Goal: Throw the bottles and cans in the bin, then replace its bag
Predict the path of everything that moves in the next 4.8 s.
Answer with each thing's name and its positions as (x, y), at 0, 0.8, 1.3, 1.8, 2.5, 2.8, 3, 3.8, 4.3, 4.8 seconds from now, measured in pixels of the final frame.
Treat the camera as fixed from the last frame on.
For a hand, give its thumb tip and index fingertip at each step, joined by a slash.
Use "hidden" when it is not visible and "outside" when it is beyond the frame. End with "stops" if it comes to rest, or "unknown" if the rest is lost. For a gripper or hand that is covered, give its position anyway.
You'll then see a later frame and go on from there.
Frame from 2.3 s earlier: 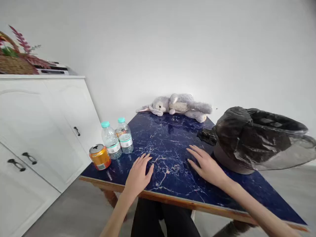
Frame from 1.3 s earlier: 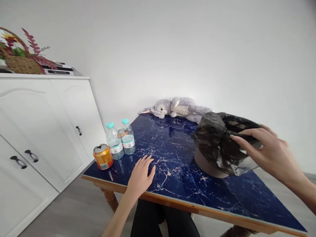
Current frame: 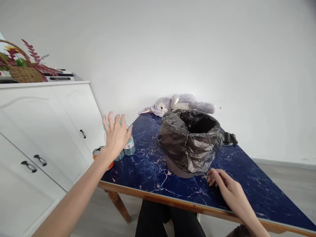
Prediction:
clear bottle with teal cap: (130, 145) (195, 90) (199, 127) (205, 130) (205, 130) (205, 130) (205, 130) hidden hidden hidden
clear bottle with teal cap: (119, 155) (119, 155) (119, 155) (119, 155) (118, 146) (147, 132) (191, 111) (199, 128) stops
orange drink can: (120, 137) (120, 137) (120, 137) (120, 137) (120, 137) (120, 137) (120, 137) (120, 137) (134, 116) (184, 117)
left hand: (132, 126)/(128, 117) (191, 71)/(192, 50) (207, 130)/(211, 123) (170, 128)/(174, 115) (117, 130)/(121, 122) unknown

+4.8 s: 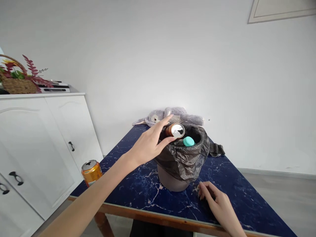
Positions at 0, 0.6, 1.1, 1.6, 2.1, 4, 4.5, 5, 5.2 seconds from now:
black bin bag: (181, 155) (181, 155) (181, 155) (181, 155) (181, 155) (182, 137) (178, 160) (177, 132) (172, 128)
orange drink can: (174, 131) (176, 140) (176, 140) (176, 140) hidden hidden hidden hidden hidden
orange drink can: (92, 173) (92, 173) (104, 157) (163, 119) (173, 140) hidden hidden hidden hidden
left hand: (173, 138)/(173, 116) (102, 161)/(97, 152) (111, 158)/(96, 146) (170, 132)/(161, 106) (157, 128)/(158, 120) (125, 136)/(114, 137) (139, 169)/(147, 161) (150, 127)/(151, 127) (146, 117)/(150, 119)
right hand: (201, 185)/(200, 193) (201, 184)/(200, 192) (200, 185)/(200, 193) (200, 185)/(200, 194) (200, 185)/(199, 193) (255, 148)/(276, 154) (204, 193)/(199, 188) (205, 124)/(199, 123) (206, 106)/(201, 112)

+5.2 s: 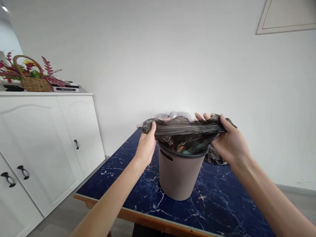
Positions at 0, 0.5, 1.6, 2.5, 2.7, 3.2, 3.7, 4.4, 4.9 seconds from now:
black bin bag: (184, 132) (183, 134) (189, 134) (188, 143) (186, 141) (188, 141) (181, 144) (179, 141) (179, 144)
left hand: (158, 120)/(161, 122) (187, 132)/(183, 121) (189, 137)/(194, 133) (178, 138)/(181, 146) (172, 134)/(175, 141) (181, 138)/(175, 151) (185, 122)/(186, 136) (166, 121)/(166, 128) (157, 129)/(161, 133)
right hand: (219, 112)/(213, 118) (180, 130)/(187, 138) (167, 140)/(175, 147) (185, 140)/(189, 150) (189, 136)/(181, 131) (197, 131)/(189, 129) (186, 130)/(185, 137) (197, 140)/(194, 144) (202, 141)/(202, 138)

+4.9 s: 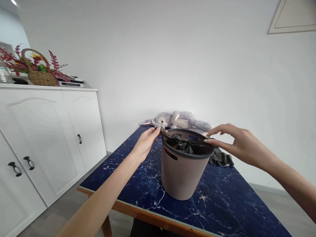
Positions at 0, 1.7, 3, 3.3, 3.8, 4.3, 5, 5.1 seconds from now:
black bin bag: (183, 143) (252, 128) (232, 168) stops
left hand: (162, 127)/(165, 131) (145, 160)/(145, 164) (147, 160)/(146, 164) (148, 160)/(146, 164) (160, 176)/(160, 179) stops
right hand: (207, 141)/(206, 138) (273, 96)/(274, 98) (269, 179)/(272, 177) (230, 199)/(230, 202) (214, 197)/(211, 200) (216, 197)/(212, 200) stops

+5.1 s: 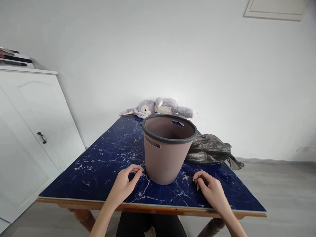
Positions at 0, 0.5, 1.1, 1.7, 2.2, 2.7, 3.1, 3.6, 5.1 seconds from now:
right hand: (198, 178)/(194, 181) (198, 179)/(194, 182) (198, 179)/(194, 181) (198, 177)/(194, 181) (198, 175)/(195, 180) (200, 175)/(196, 179) (200, 176)/(196, 179) (201, 176)/(196, 180) (167, 146)/(169, 139)

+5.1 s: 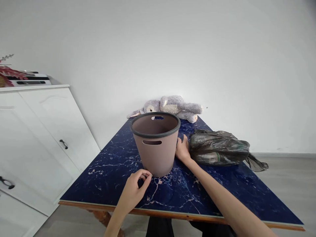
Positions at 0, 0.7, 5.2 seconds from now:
black bin bag: hidden (193, 137) (174, 204)
left hand: (151, 175)/(152, 178) (150, 176)/(151, 180) (117, 190)/(110, 214)
right hand: (175, 147)/(176, 139) (181, 141)/(188, 138) (219, 209)/(214, 226)

